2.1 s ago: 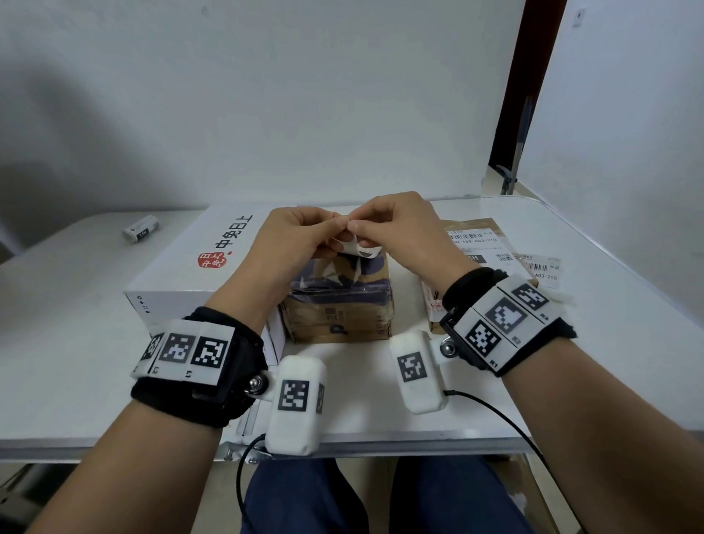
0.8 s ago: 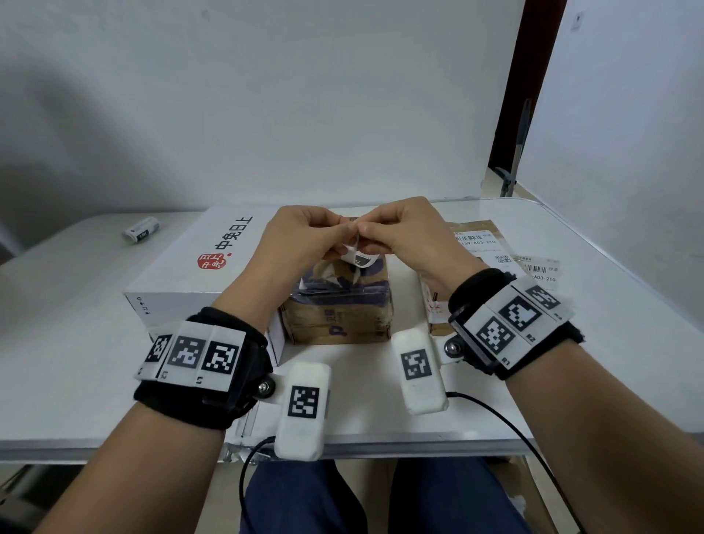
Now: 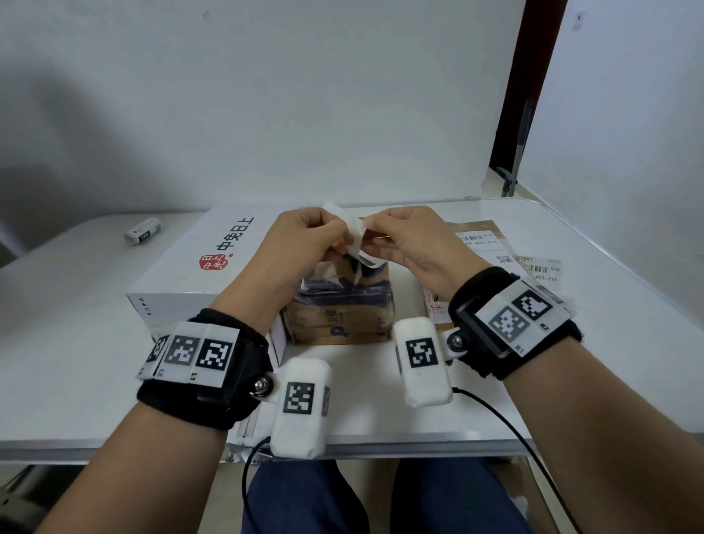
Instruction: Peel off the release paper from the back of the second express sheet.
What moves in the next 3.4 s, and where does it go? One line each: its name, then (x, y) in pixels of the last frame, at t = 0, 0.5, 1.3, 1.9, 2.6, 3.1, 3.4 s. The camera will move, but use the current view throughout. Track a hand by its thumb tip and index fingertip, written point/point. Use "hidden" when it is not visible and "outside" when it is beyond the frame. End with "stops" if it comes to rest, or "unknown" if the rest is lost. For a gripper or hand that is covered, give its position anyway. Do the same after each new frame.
white printed shipping label: (359, 242) (359, 232) (363, 238) (363, 247) (361, 269) stops
left hand: (345, 232)/(346, 240) (361, 206)/(353, 218) (355, 227)/(358, 226) (346, 225)/(345, 217) (346, 222)/(349, 226) (336, 216)/(336, 221) (358, 201)/(351, 220)
right hand: (364, 225)/(358, 231) (366, 222)/(361, 230) (353, 211)/(360, 229) (357, 219)/(360, 230) (351, 204)/(356, 231) (364, 205)/(362, 229) (363, 205)/(345, 219)

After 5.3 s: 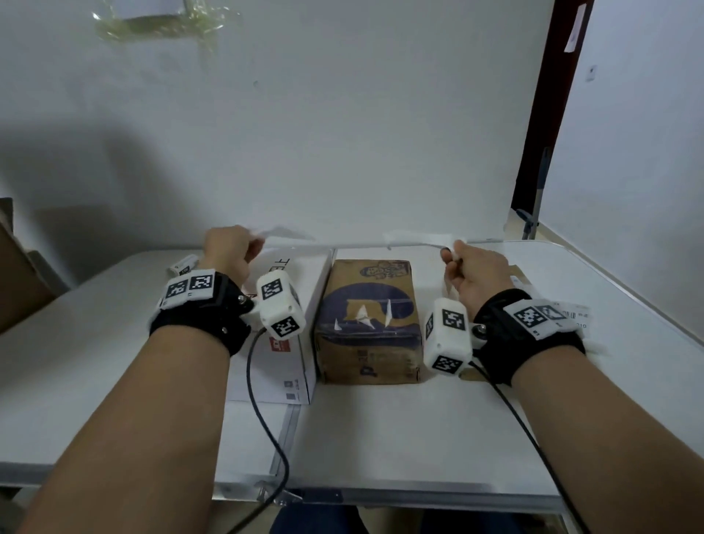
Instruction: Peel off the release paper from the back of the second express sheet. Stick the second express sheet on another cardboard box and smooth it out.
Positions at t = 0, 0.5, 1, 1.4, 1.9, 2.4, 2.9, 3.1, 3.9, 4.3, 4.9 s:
white printed shipping label: (427, 240) (419, 239) (402, 235) (403, 259) (387, 287) (385, 293) (385, 294) (386, 296) (386, 299) (380, 304) (367, 316)
right hand: (454, 242)/(452, 246) (448, 239)/(440, 245) (470, 204)/(434, 230) (422, 245)/(409, 229) (399, 271)/(389, 265) (391, 279)/(385, 269) (394, 281)/(386, 271) (396, 283)/(388, 272) (397, 284)/(393, 278) (392, 292)/(389, 283) (360, 303)/(349, 284)

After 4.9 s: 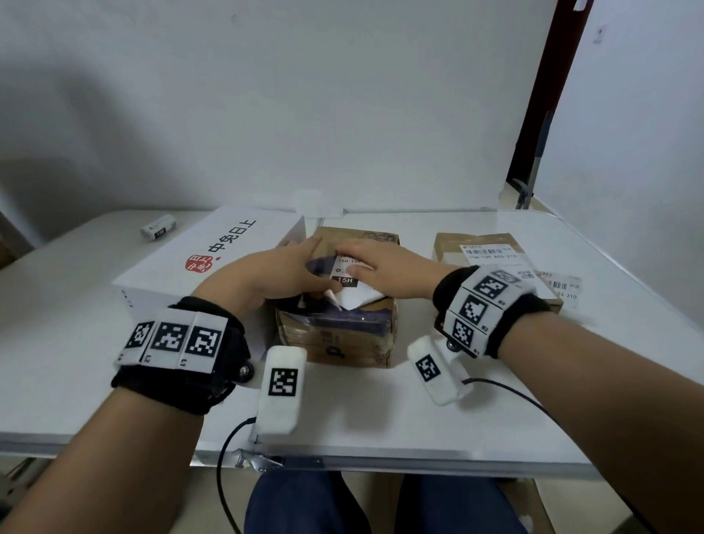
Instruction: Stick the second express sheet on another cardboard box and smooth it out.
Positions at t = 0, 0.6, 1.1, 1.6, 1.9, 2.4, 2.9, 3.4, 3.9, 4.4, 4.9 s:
white printed shipping label: (353, 282) (357, 288) (365, 283) (375, 295) (360, 313) (366, 310) (371, 304) (373, 304) (377, 301) (378, 285) (376, 288)
brown cardboard box with purple print: (341, 302) (341, 311) (352, 317) (366, 319) (355, 327) (344, 335) (351, 334) (357, 333) (369, 333) (373, 312) (382, 315)
left hand: (343, 287)/(321, 230) (341, 289)/(335, 261) (343, 291)/(335, 273) (346, 302)/(342, 253) (344, 307)/(342, 258) (344, 309)/(346, 278) (342, 305)/(346, 268) (342, 308)/(356, 279) (341, 303)/(347, 275) (358, 316)/(368, 258) (356, 338)/(366, 260)
right hand: (346, 267)/(336, 248) (353, 261)/(354, 237) (387, 243)/(393, 224) (399, 228)/(404, 205) (341, 280)/(347, 248) (351, 262)/(359, 238) (368, 257)/(380, 231) (379, 260)/(395, 232) (403, 249)/(414, 222) (380, 254)/(383, 232) (373, 270)/(377, 239)

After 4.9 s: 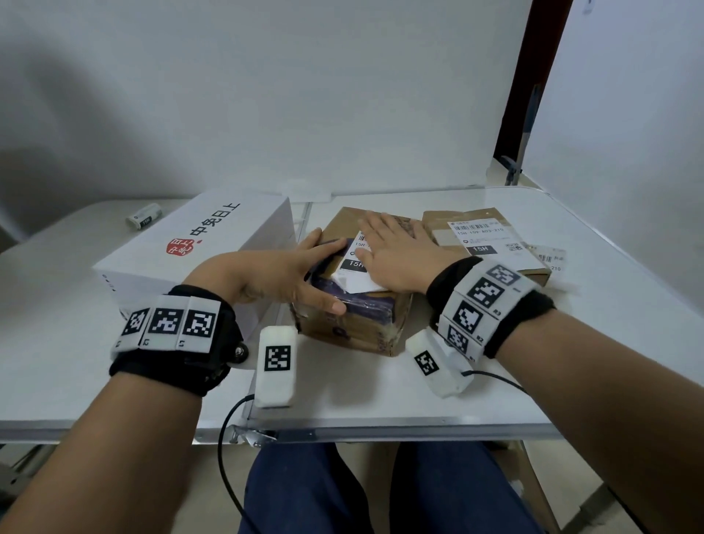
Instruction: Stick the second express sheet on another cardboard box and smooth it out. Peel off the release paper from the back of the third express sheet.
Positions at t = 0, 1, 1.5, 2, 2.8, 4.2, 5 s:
white printed shipping label: (361, 264) (376, 239) (376, 239) (351, 227) (362, 231) hidden (387, 230)
white printed shipping label: (548, 261) (548, 261) (548, 261) (548, 261) (548, 261) (551, 258) (590, 171)
brown cardboard box with purple print: (359, 283) (363, 268) (364, 259) (353, 261) (359, 261) (356, 271) (356, 271)
left hand: (342, 313)/(351, 238) (361, 292)/(346, 226) (372, 281)/(338, 215) (357, 287)/(335, 222) (356, 290)/(333, 222) (476, 179)/(474, 178) (479, 161)/(485, 165)
right hand: (359, 248)/(363, 217) (387, 258)/(398, 225) (385, 210)/(392, 185) (347, 229)/(356, 204) (354, 245)/(370, 216) (555, 259)/(559, 257) (594, 192)/(590, 163)

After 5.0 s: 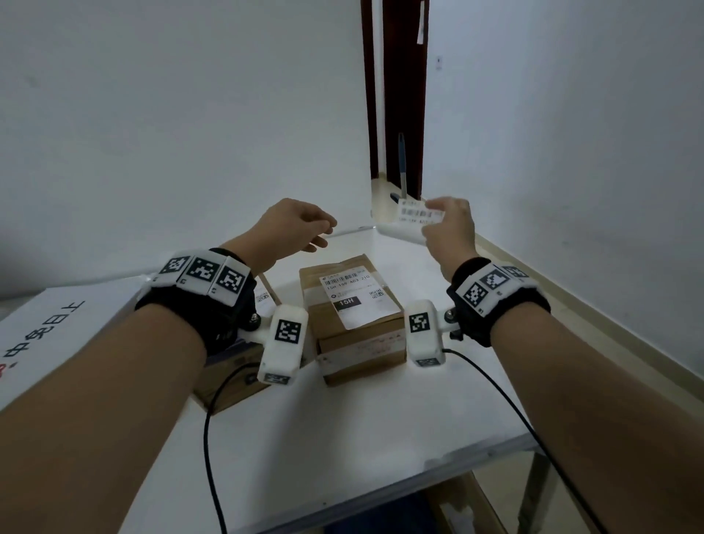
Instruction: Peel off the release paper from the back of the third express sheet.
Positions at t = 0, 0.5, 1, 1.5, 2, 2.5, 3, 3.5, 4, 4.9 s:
white printed shipping label: (416, 220) (226, 230) (114, 288) (100, 323) (98, 334) (104, 344) (116, 341) (121, 344) (121, 344) (109, 347)
left hand: (326, 222)/(335, 224) (199, 242)/(213, 251) (81, 283)/(83, 272) (62, 308)/(64, 311) (67, 317)/(71, 322) (93, 318)/(102, 321) (103, 319)/(114, 320) (112, 320)/(119, 323) stops
right hand: (435, 231)/(426, 208) (261, 237)/(248, 206) (171, 286)/(129, 252) (161, 316)/(102, 286) (117, 304)/(107, 293) (103, 310)/(101, 310) (117, 310)/(113, 308) (123, 311)/(119, 316) (124, 312)/(123, 314) (129, 323)/(121, 322)

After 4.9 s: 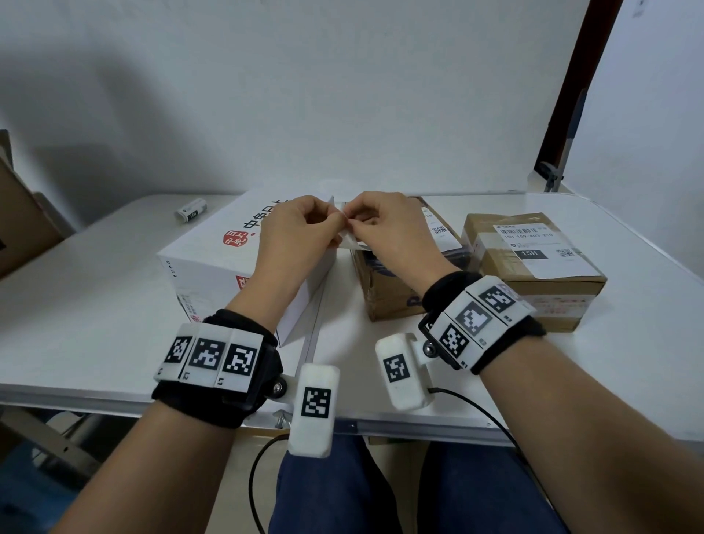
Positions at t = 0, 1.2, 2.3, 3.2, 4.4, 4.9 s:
white printed shipping label: (350, 232) (348, 236) (348, 234) (354, 228) (375, 243) (375, 249)
left hand: (338, 216)/(342, 218) (339, 215)/(338, 219) (338, 228)/(340, 232) (335, 228)/(337, 229) (364, 221)/(355, 220) (354, 231)/(355, 224)
right hand: (347, 220)/(341, 218) (344, 226)/(338, 223) (344, 217)/(342, 230) (363, 219)/(360, 224) (358, 202)/(365, 217) (365, 205)/(358, 215)

